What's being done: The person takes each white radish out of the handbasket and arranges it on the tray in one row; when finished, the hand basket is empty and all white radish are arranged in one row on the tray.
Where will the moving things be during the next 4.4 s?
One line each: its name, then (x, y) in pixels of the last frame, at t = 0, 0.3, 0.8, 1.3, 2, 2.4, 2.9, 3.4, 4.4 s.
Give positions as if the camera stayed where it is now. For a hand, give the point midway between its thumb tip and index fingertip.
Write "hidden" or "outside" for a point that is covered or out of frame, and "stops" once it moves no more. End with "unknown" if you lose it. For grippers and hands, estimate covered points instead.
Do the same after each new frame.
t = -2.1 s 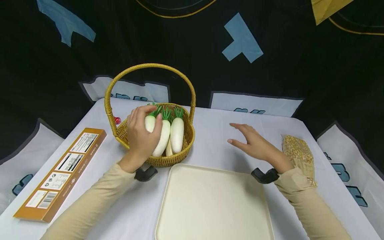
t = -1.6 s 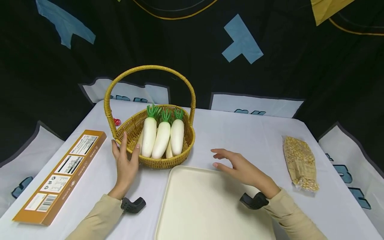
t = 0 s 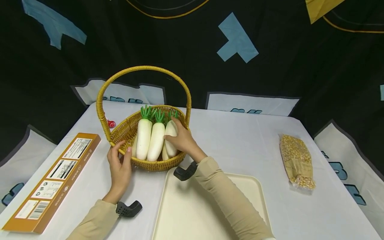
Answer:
white radish with green top: (171, 137) (171, 138) (171, 135) (173, 129) (162, 151) (168, 190) (172, 211) (171, 211) (166, 212)
right hand: (164, 126) (161, 128) (161, 131) (163, 129) (153, 155) (159, 194) (163, 216) (164, 205) (167, 208)

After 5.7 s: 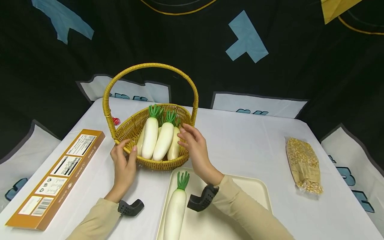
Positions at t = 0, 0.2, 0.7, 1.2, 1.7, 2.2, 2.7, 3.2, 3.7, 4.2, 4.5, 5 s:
white radish with green top: (164, 139) (164, 139) (164, 139) (163, 141) (163, 141) (164, 139) (164, 138) (169, 133) (179, 151) (204, 193) (198, 210) (190, 213)
right hand: (178, 128) (175, 124) (171, 127) (165, 129) (162, 130) (159, 131) (161, 129) (169, 124) (180, 141) (200, 183) (193, 206) (187, 209)

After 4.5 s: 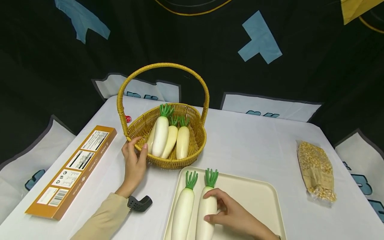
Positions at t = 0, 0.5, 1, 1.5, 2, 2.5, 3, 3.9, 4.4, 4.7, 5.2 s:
white radish with green top: (207, 210) (199, 213) (196, 214) (198, 216) stops
right hand: (201, 205) (195, 208) (199, 207) (204, 199) (205, 196) (206, 190) (180, 152) (161, 125) (163, 125) (162, 121) (154, 125)

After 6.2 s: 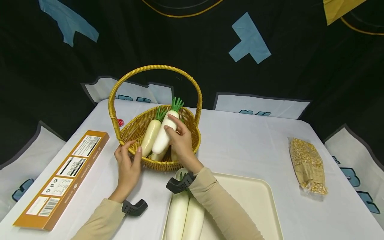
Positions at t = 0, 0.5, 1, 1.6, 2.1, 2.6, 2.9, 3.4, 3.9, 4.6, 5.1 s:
white radish with green top: (166, 131) (185, 151) (212, 190) (213, 212) (212, 216) (212, 216) (212, 216) (219, 218) stops
right hand: (163, 120) (182, 140) (203, 181) (202, 205) (203, 205) (204, 206) (206, 206) (212, 199) (208, 160) (172, 127) (173, 129)

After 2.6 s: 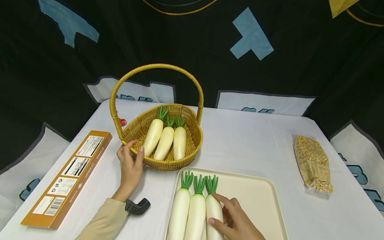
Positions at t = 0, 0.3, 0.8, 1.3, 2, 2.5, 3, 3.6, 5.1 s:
yellowish radish with green top: (179, 141) (179, 141) (179, 141) (179, 141) (179, 141) (178, 142) (175, 141) (172, 137) (222, 177)
right hand: (206, 205) (208, 205) (214, 198) (209, 159) (173, 127) (175, 128) (172, 126) (170, 126) (216, 168)

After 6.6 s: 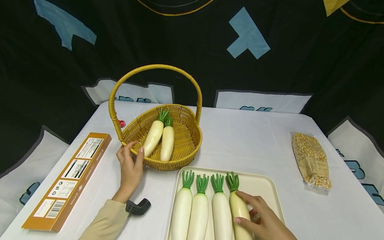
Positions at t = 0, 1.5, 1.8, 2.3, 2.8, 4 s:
right hand: (231, 203) (194, 165) (185, 144) (176, 130) (169, 128) (166, 135)

